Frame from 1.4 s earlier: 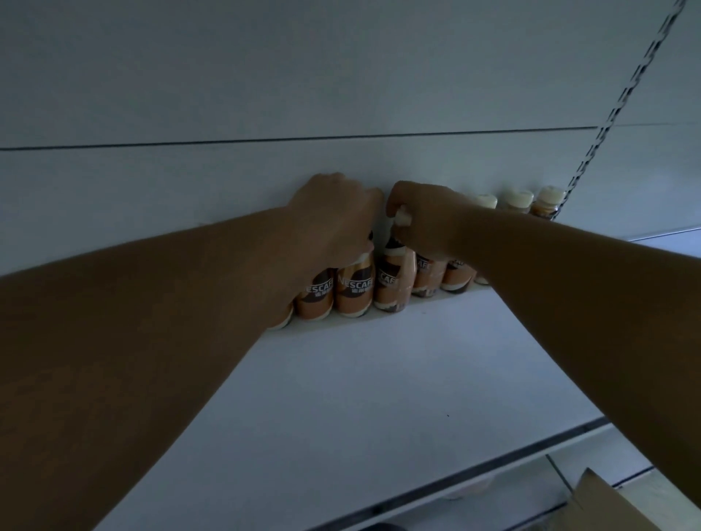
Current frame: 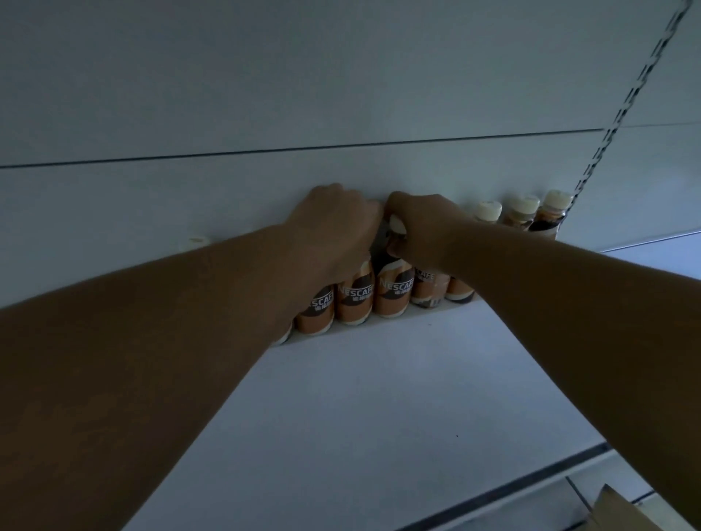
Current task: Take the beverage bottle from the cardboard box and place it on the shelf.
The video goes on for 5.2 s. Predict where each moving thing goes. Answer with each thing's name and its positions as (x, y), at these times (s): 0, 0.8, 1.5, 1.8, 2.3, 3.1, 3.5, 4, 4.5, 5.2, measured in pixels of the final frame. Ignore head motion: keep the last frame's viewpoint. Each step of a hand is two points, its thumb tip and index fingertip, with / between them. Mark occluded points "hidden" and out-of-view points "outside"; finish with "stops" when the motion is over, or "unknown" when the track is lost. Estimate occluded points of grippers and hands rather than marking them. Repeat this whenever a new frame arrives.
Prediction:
Nescafe coffee bottle: (355, 289) (360, 309) (360, 309) (360, 309) (360, 309) (360, 309) (360, 309) (360, 309) hidden hidden
Nescafe coffee bottle: (394, 276) (404, 288) stops
Nescafe coffee bottle: (430, 285) (430, 285) (439, 269) (440, 271) (433, 273) (432, 273) (432, 275) (433, 289) stops
Nescafe coffee bottle: (462, 287) (462, 287) (483, 259) (489, 263) (480, 263) (476, 260) (476, 259) (480, 268) stops
Nescafe coffee bottle: (518, 218) (518, 218) (518, 218) (518, 218) (518, 218) (518, 218) (518, 218) (543, 245) (529, 255) (517, 256)
Nescafe coffee bottle: (547, 222) (547, 222) (547, 222) (547, 222) (547, 222) (547, 222) (547, 222) (547, 222) (546, 251) (532, 250)
left hand: (368, 236)/(364, 221) (372, 238)/(375, 217) (460, 227)/(459, 211) (470, 228)/(459, 213) (459, 236)/(454, 212) (456, 235)/(449, 207) (457, 233)/(448, 206) (504, 219)/(502, 184) (547, 205)/(534, 190) (536, 213)/(528, 209)
right hand: (387, 235)/(387, 214) (434, 233)/(430, 203) (479, 218)/(484, 197) (486, 221)/(491, 201) (473, 223)/(474, 200) (478, 224)/(470, 193) (478, 223)/(469, 192) (535, 200)/(537, 172) (550, 207)/(558, 188) (538, 210)/(538, 189)

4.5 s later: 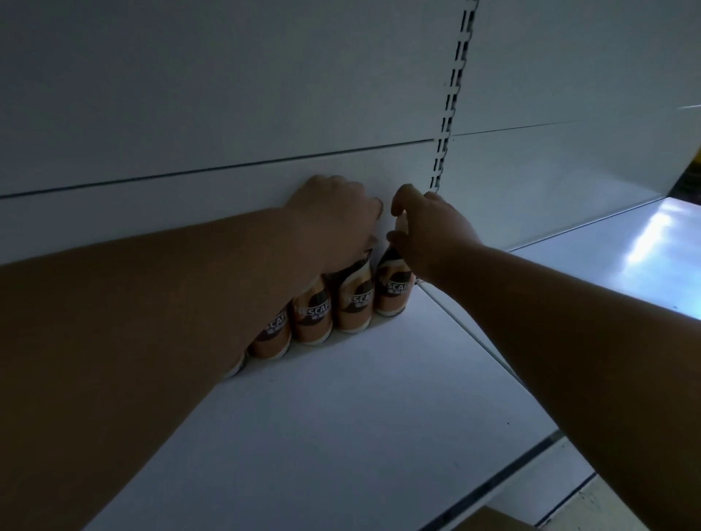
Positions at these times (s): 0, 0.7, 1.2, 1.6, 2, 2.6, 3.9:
left hand: (377, 229)/(367, 212) (369, 239)/(361, 234) (369, 241)/(360, 225) (368, 242)/(360, 223) (326, 261)/(324, 221) (325, 256)/(320, 226) (299, 279)/(303, 244)
right hand: (390, 229)/(396, 206) (380, 233)/(381, 208) (379, 232)/(387, 209) (379, 234)/(390, 208) (350, 328)/(344, 337) (319, 338)/(309, 330) (334, 370)/(345, 339)

